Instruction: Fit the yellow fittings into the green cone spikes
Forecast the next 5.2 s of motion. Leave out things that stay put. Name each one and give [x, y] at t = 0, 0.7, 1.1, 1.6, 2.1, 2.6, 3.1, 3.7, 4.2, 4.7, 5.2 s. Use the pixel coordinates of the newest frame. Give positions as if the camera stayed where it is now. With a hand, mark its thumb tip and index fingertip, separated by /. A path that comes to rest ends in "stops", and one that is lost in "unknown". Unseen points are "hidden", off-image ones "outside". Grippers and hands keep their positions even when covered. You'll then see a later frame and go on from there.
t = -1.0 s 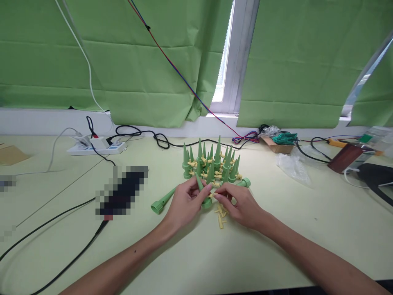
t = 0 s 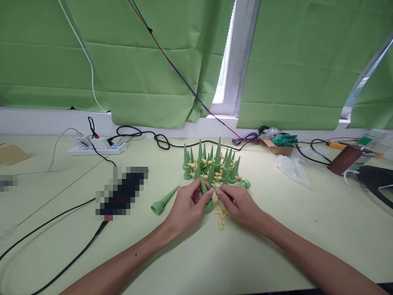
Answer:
green cone spike: [206, 195] [207, 194] [208, 193] [210, 189] [216, 196] [216, 200] [216, 195] stops
yellow T-shaped valve fitting: [215, 197] [216, 198] [216, 197] [219, 188] [222, 188] [222, 190] [223, 191] stops
left hand: [214, 191]/[209, 194] [212, 191]/[210, 197] [214, 194]/[213, 198] [212, 196]/[216, 184] [209, 184]/[203, 203] [214, 190]/[203, 204] [219, 198]/[205, 204] [211, 199]/[210, 193] [212, 183]/[206, 212] [216, 190]/[213, 206] [219, 196]/[209, 204]
right hand: [218, 191]/[229, 203] [216, 198]/[220, 206] [218, 197]/[227, 208] [221, 188]/[227, 201] [225, 188]/[225, 196] [225, 188]/[226, 197] [225, 188]/[235, 202] [226, 188]/[236, 201] [226, 188]/[233, 202] [225, 190]/[232, 202] [224, 191]/[235, 202]

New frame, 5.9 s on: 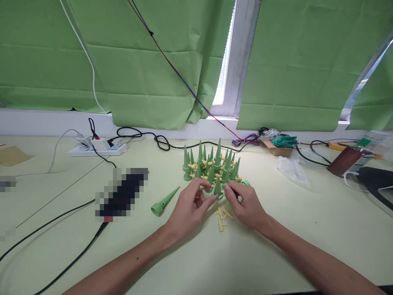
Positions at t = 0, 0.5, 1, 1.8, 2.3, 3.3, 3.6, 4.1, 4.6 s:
green cone spike: [217, 190] [218, 190] [217, 197] [218, 199] [217, 198] [217, 198] [217, 197] stops
left hand: [216, 195]/[212, 191] [214, 187]/[216, 212] [217, 190]/[213, 209] [221, 203]/[214, 199] [217, 202]/[216, 201] [216, 187]/[216, 209] [217, 190]/[217, 207] [221, 198]/[220, 201] [217, 201]/[219, 199]
right hand: [226, 187]/[235, 200] [225, 187]/[230, 200] [225, 188]/[226, 198] [225, 192]/[236, 203] [225, 193]/[236, 205] [226, 191]/[231, 203] [226, 191]/[232, 203] [226, 190]/[235, 204] [225, 190]/[236, 203]

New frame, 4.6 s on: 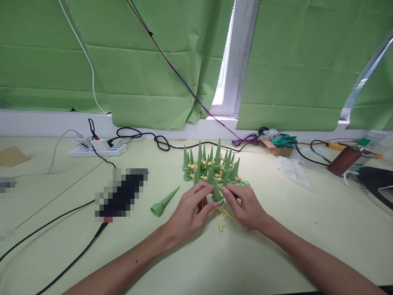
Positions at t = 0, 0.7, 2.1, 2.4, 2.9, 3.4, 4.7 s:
green cone spike: [217, 194] [217, 189] [217, 196] [219, 200] [220, 195] [215, 197] [221, 205]
left hand: [217, 202]/[218, 199] [216, 194]/[208, 202] [216, 202]/[218, 197] [210, 202]/[220, 197] [214, 193]/[211, 207] [216, 193]/[212, 207] [212, 206]/[223, 197]
right hand: [225, 191]/[236, 203] [226, 187]/[233, 200] [223, 191]/[233, 205] [223, 192]/[235, 207] [228, 190]/[234, 205] [223, 195]/[229, 208] [220, 191]/[232, 208]

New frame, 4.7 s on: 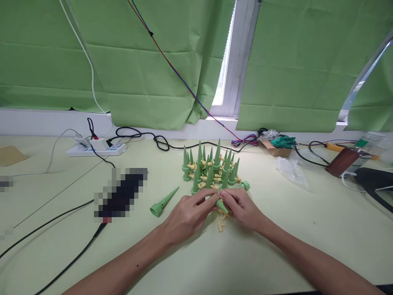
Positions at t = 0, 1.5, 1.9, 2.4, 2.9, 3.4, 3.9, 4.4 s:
green cone spike: [220, 205] [218, 200] [219, 203] [216, 196] [216, 195] stops
left hand: [212, 206]/[223, 197] [220, 205]/[217, 200] [212, 203]/[225, 197] [214, 191]/[212, 203] [218, 195]/[214, 207] [216, 199]/[211, 209] [212, 204]/[218, 202] [214, 197]/[208, 208]

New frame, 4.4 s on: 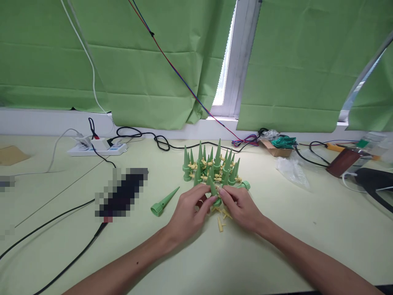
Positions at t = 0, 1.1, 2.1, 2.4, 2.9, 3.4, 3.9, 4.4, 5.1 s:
green cone spike: [214, 193] [210, 196] [211, 200] [211, 200] [211, 201] [210, 201] [211, 201] [210, 201] [205, 216]
yellow T-shaped valve fitting: [219, 193] [217, 199] [216, 204] [216, 207] [214, 208] [212, 206] [212, 206] [213, 206] [213, 217]
left hand: [215, 197]/[209, 207] [213, 191]/[206, 205] [214, 191]/[209, 207] [214, 192]/[211, 207] [214, 192]/[212, 207] [214, 189]/[216, 200] [215, 192]/[206, 205] [213, 189]/[213, 204] [211, 200]/[206, 196]
right hand: [220, 190]/[232, 204] [217, 200]/[230, 210] [214, 208]/[224, 217] [213, 209]/[222, 218] [212, 211]/[219, 218] [210, 209]/[220, 217] [210, 210]/[219, 218] [210, 210]/[219, 218] [224, 189]/[232, 203]

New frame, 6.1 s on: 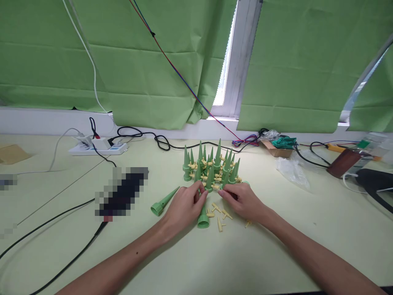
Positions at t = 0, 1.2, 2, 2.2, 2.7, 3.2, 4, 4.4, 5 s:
small yellow fitting piece: [249, 224] [242, 215] [228, 179] [229, 179] [221, 188] [216, 193] [216, 191] [224, 181] [225, 181]
left hand: [207, 192]/[204, 198] [236, 260]/[220, 266] [212, 196]/[213, 196] [212, 194]/[213, 197] [212, 194]/[213, 197] [212, 193]/[211, 199] [210, 191]/[209, 200] [217, 201]/[206, 212] [219, 209]/[206, 214]
right hand: [220, 191]/[233, 203] [248, 219]/[249, 218] [231, 182]/[230, 183] [232, 180]/[231, 180] [225, 190]/[223, 189] [219, 194]/[216, 195] [220, 192]/[216, 193] [227, 183]/[225, 183] [228, 184]/[225, 184]

